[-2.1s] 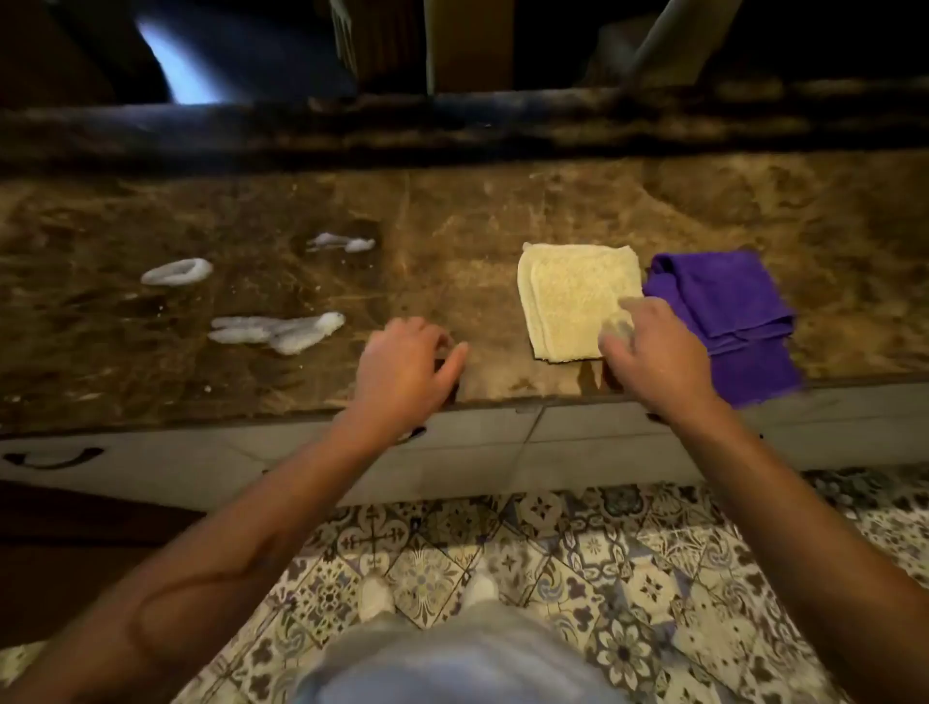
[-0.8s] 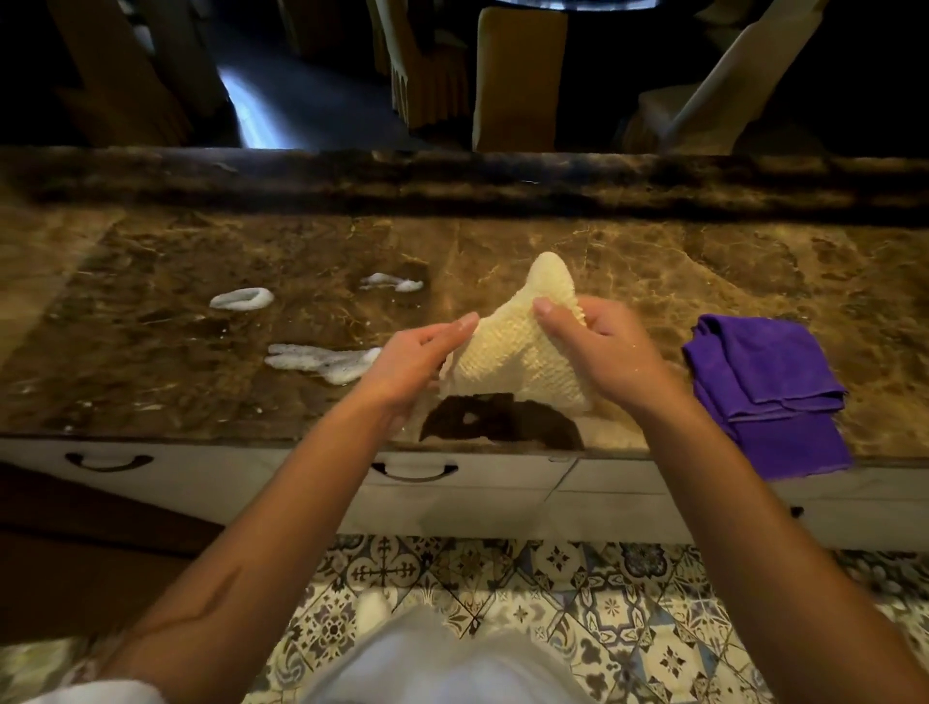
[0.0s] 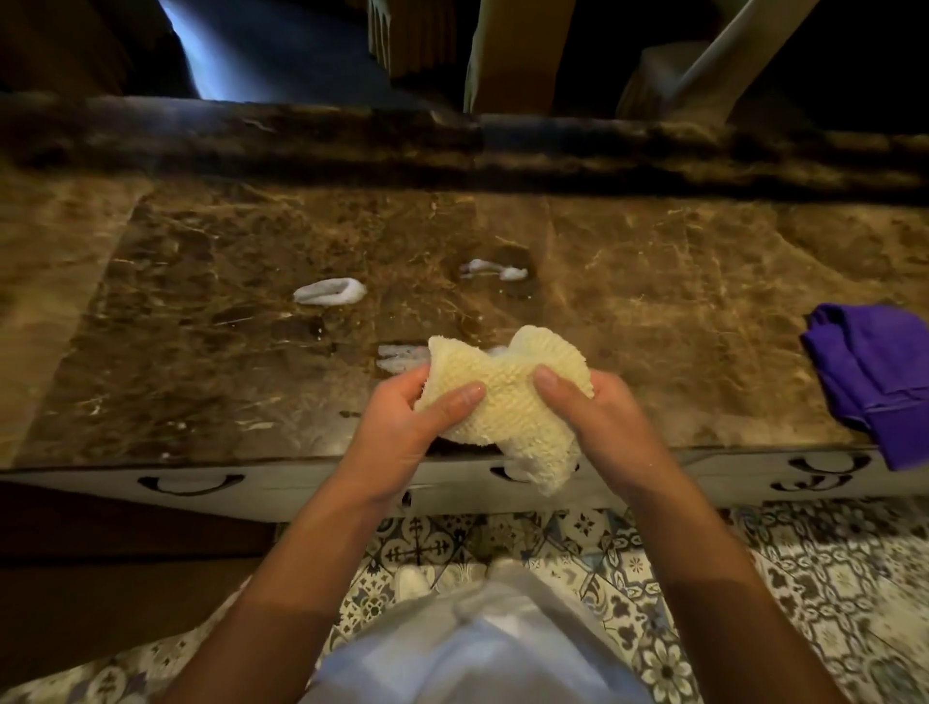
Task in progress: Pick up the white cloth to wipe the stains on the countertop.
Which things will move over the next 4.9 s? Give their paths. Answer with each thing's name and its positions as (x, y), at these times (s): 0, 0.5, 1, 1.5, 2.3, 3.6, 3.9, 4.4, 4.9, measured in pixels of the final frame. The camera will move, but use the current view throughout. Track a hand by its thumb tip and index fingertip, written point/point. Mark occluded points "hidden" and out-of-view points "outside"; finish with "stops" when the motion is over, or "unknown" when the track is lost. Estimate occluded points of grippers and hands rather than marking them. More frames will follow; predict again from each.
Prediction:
cream-white cloth: (511, 399) (487, 329) (576, 200) (548, 308) (515, 281) (473, 310) (465, 229) (465, 322) (480, 373)
left hand: (478, 389)/(485, 370) (444, 317)/(457, 321) (346, 248)/(339, 229) (264, 274)/(224, 258) (251, 289)/(224, 266) (250, 312)/(218, 283) (252, 309)/(216, 276) (251, 312)/(218, 281) (240, 367)/(200, 336)
right hand: (534, 366)/(508, 375) (515, 312)/(497, 313) (582, 220)/(576, 219) (526, 301)/(538, 277) (502, 286)/(491, 266) (454, 320)/(439, 304) (440, 231)/(438, 213) (462, 315)/(451, 297) (408, 392)/(460, 343)

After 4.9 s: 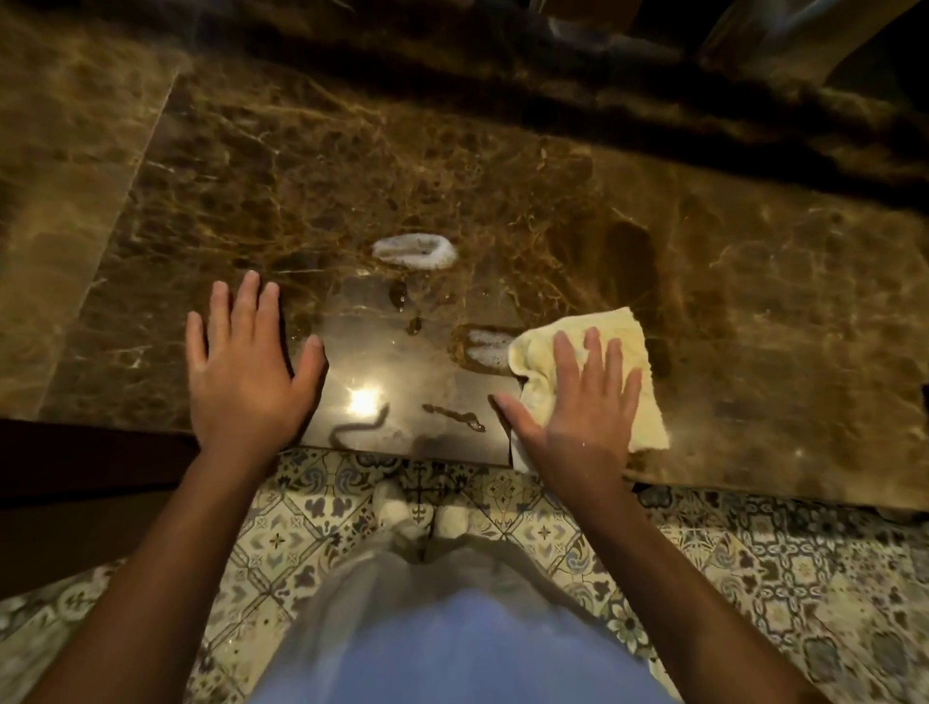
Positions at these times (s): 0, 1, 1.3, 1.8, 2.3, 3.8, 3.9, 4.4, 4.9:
cream-white cloth: (586, 385) (652, 416) (562, 442) (473, 407) (612, 427) (501, 332) (552, 353) (506, 390) (495, 340)
left hand: (310, 335)/(259, 285) (308, 338)/(260, 284) (307, 339)/(262, 287) (296, 343)/(268, 295) (292, 342)/(268, 297) (289, 338)/(262, 290) (283, 344)/(260, 293) (279, 347)/(254, 296) (274, 350)/(254, 298)
right hand: (502, 394)/(561, 340) (616, 406)/(621, 378) (519, 420)/(549, 398) (413, 394)/(460, 357) (559, 399)/(609, 373) (500, 331)/(482, 294) (561, 350)/(555, 312) (437, 374)/(505, 340) (449, 349)/(490, 302)

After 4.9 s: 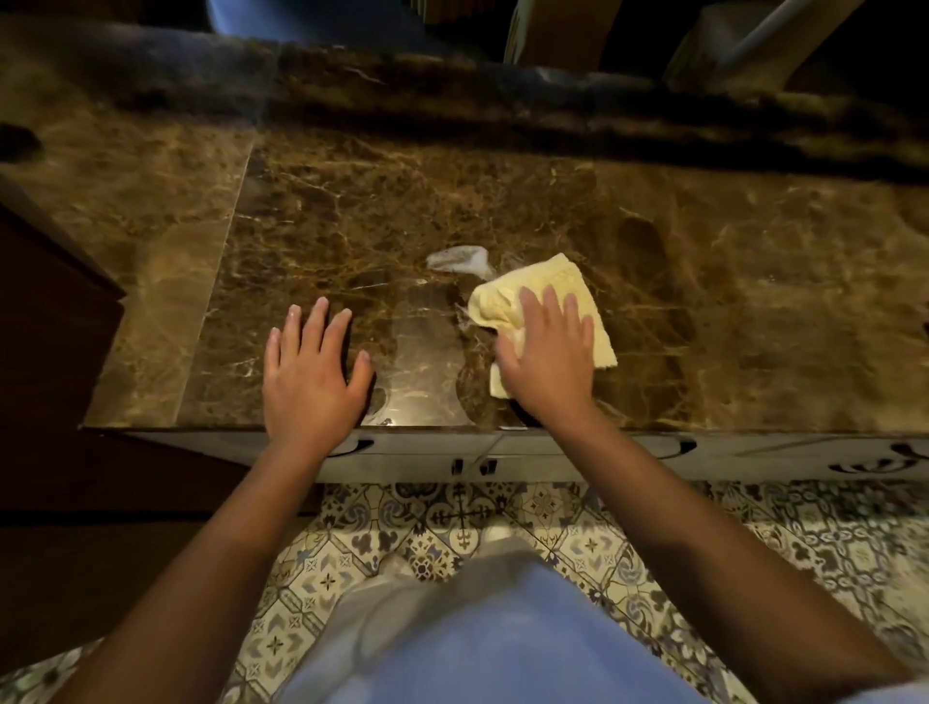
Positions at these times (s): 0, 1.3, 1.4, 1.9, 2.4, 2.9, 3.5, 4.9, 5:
cream-white cloth: (541, 322) (600, 352) (639, 364) (570, 380) (515, 327) (618, 371) (589, 280) (559, 163) (538, 159)
right hand: (504, 334)/(532, 293) (609, 347)/(595, 314) (647, 358)/(642, 330) (535, 368)/(569, 354) (470, 307)/(516, 285) (581, 373)/(624, 346) (602, 278)/(601, 253) (574, 138)/(557, 139) (548, 131)/(532, 131)

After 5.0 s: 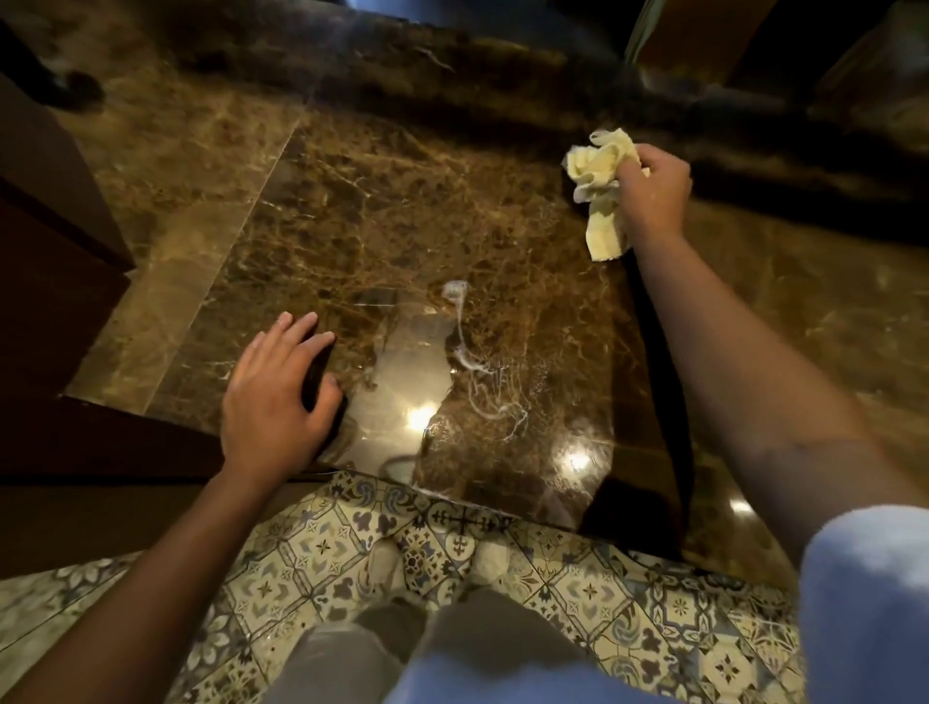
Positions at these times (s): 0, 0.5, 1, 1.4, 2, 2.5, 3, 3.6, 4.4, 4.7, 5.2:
cream-white cloth: (604, 189) (494, 293) (563, 359) (592, 434) (484, 478) (467, 454) (438, 437) (597, 398) (563, 375) (674, 386) (488, 368)
right hand: (623, 158)/(604, 154) (503, 271)/(502, 288) (587, 337)/(565, 330) (598, 442)/(604, 399) (447, 466)/(515, 438) (441, 509)/(419, 434) (359, 471)/(413, 377) (599, 386)/(620, 340) (569, 364)/(583, 320) (654, 403)/(689, 358) (501, 388)/(497, 318)

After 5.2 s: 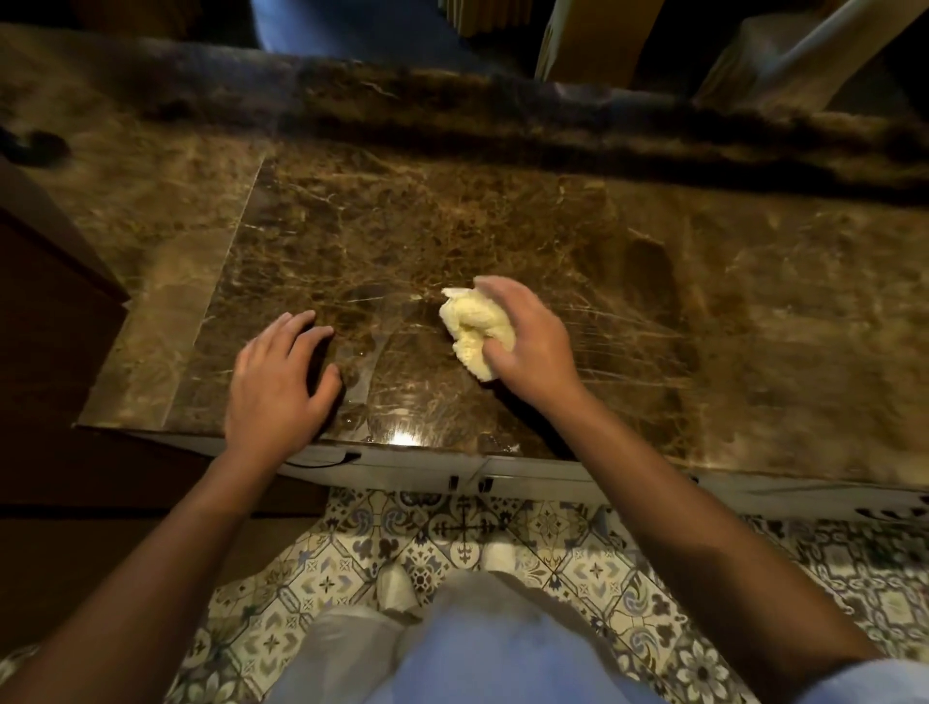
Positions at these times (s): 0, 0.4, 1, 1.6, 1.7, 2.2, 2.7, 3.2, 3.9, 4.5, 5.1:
cream-white cloth: (478, 331) (684, 323) (651, 362) (651, 358) (654, 355) (515, 316) (552, 327) (420, 311) (408, 330) (468, 455) (513, 417)
left hand: (335, 365)/(323, 331) (334, 365)/(322, 328) (335, 359)/(320, 327) (342, 348)/(323, 324) (341, 345)/(322, 323) (342, 342)/(313, 307) (294, 350)/(268, 314) (278, 360)/(258, 324) (228, 370)/(215, 332) (249, 370)/(242, 338) (263, 370)/(251, 337)
right hand: (492, 346)/(478, 287) (626, 342)/(647, 302) (685, 325)/(693, 313) (666, 353)/(700, 326) (628, 350)/(652, 313) (487, 325)/(490, 284) (571, 335)/(555, 300) (412, 337)/(388, 314) (394, 353)/(370, 330) (493, 439)/(455, 429) (492, 446)/(480, 412)

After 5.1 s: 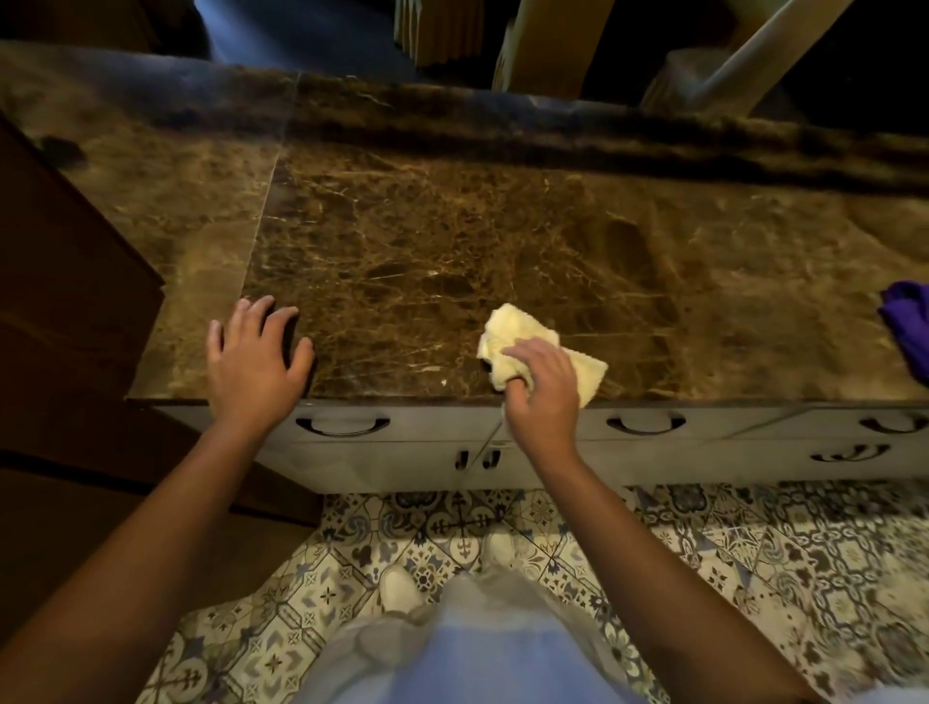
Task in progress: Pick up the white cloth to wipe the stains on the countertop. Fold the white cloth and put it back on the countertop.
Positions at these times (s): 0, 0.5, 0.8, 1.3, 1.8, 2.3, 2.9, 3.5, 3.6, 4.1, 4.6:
cream-white cloth: (534, 361) (500, 391) (689, 404) outside outside outside outside (860, 325) (857, 325) (847, 326) (874, 322)
left hand: (303, 339)/(287, 312) (437, 325)/(482, 382) (675, 360)/(664, 352) outside outside outside (895, 257)/(898, 261) (796, 304)/(785, 319) (789, 308)/(791, 321) (781, 311)/(765, 322) outside/(880, 293)
right hand: (518, 388)/(504, 361) (520, 404)/(491, 374) (653, 440)/(699, 341) outside outside outside/(872, 345) (922, 296)/(915, 295) (869, 306)/(879, 324) (864, 309)/(889, 326) (857, 311)/(884, 322) outside

